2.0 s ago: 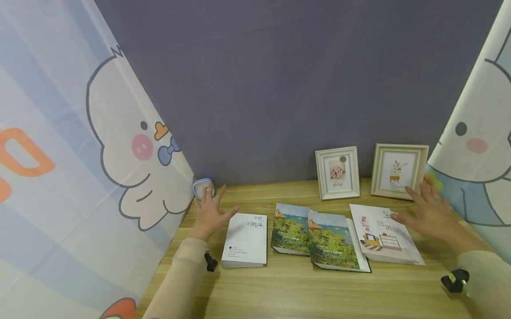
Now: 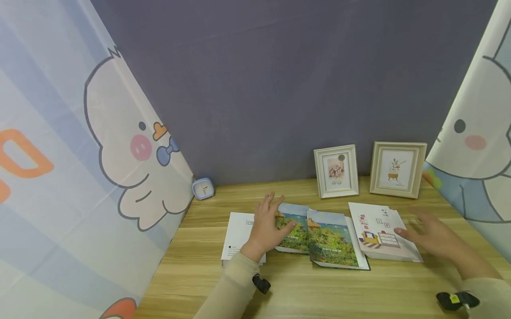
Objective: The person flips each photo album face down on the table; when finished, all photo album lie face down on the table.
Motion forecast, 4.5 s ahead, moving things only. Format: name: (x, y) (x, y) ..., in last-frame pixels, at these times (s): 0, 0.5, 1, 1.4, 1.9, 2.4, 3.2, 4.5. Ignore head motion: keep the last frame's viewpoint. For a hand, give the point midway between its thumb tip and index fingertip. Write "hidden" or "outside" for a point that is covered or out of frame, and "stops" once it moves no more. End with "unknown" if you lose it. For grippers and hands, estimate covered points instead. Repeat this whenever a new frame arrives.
left hand: (291, 211) (312, 217) (332, 220) (343, 225) (353, 231) (360, 234) (365, 241) (363, 234)
right hand: (410, 221) (406, 226) (405, 233) (404, 234) (404, 235) (405, 237) (402, 239) (395, 239)

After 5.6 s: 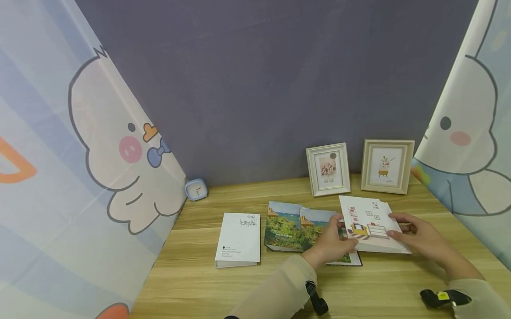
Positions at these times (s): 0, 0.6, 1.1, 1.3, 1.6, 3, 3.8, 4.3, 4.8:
white photo album with colorful furniture drawing: (373, 224) (377, 225) (378, 224) (378, 224) (377, 223) (369, 222) (366, 225) (362, 226) (361, 226)
left hand: (356, 231) (358, 236) (362, 240) (364, 241) (367, 241) (373, 234) (366, 223) (361, 223) (357, 222)
right hand: (395, 228) (400, 223) (403, 219) (405, 217) (408, 215) (390, 229) (381, 230) (376, 234) (376, 235)

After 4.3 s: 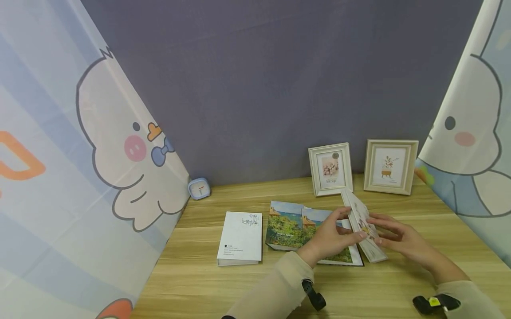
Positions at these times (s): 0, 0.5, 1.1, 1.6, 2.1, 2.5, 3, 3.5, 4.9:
white photo album with colorful furniture drawing: (364, 226) (363, 226) (367, 225) (375, 227) (383, 229) stops
left hand: (362, 223) (358, 222) (358, 225) (361, 230) (367, 236) (371, 241) (371, 242) (370, 241) (360, 226)
right hand: (378, 234) (378, 235) (384, 235) (391, 234) (399, 232) (402, 231) (404, 233) (405, 235) (398, 221)

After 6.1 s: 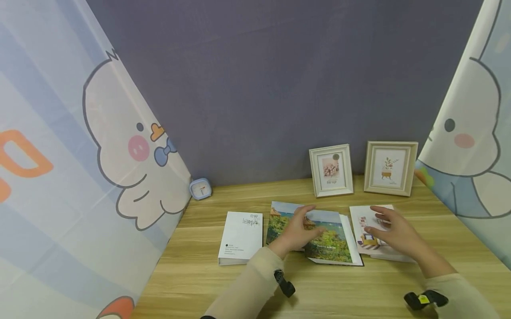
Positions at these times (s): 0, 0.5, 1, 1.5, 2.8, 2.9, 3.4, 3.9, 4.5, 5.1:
green landscape photo album: (331, 237) (331, 237) (331, 237) (331, 237) (331, 236) (331, 236) (330, 233) (329, 233) (326, 232) (324, 229)
left hand: (323, 220) (313, 224) (308, 228) (309, 231) (311, 235) (311, 233) (311, 229) (313, 230) (310, 232) (308, 229)
right hand: (372, 222) (360, 225) (352, 230) (347, 237) (345, 244) (345, 244) (344, 244) (342, 242) (342, 242) (344, 237)

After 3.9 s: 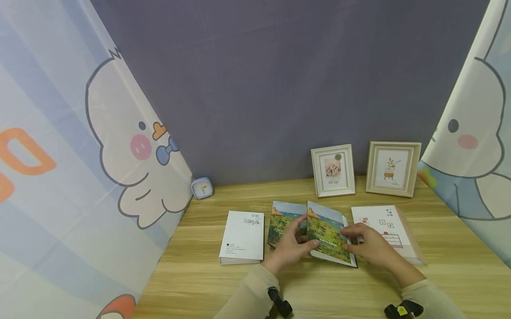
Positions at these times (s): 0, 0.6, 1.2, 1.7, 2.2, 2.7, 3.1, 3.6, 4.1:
right hand: (344, 243) (343, 243) (346, 237) (347, 234) (350, 233) (349, 234) (346, 237) (343, 238) (338, 242)

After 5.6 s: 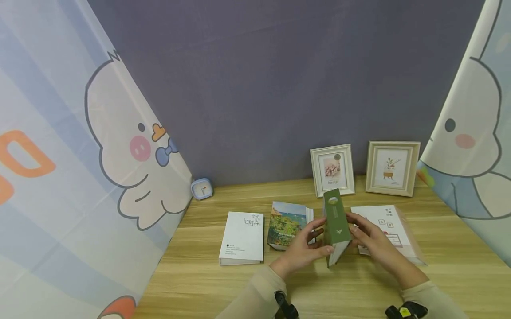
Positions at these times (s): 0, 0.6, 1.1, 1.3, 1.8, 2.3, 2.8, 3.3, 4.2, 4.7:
left hand: (332, 235) (338, 239) (341, 243) (339, 243) (334, 243) (329, 243) (329, 243) stops
right hand: (352, 223) (360, 220) (364, 224) (363, 228) (358, 234) (353, 238) (352, 240) (347, 245) (347, 246) (347, 241)

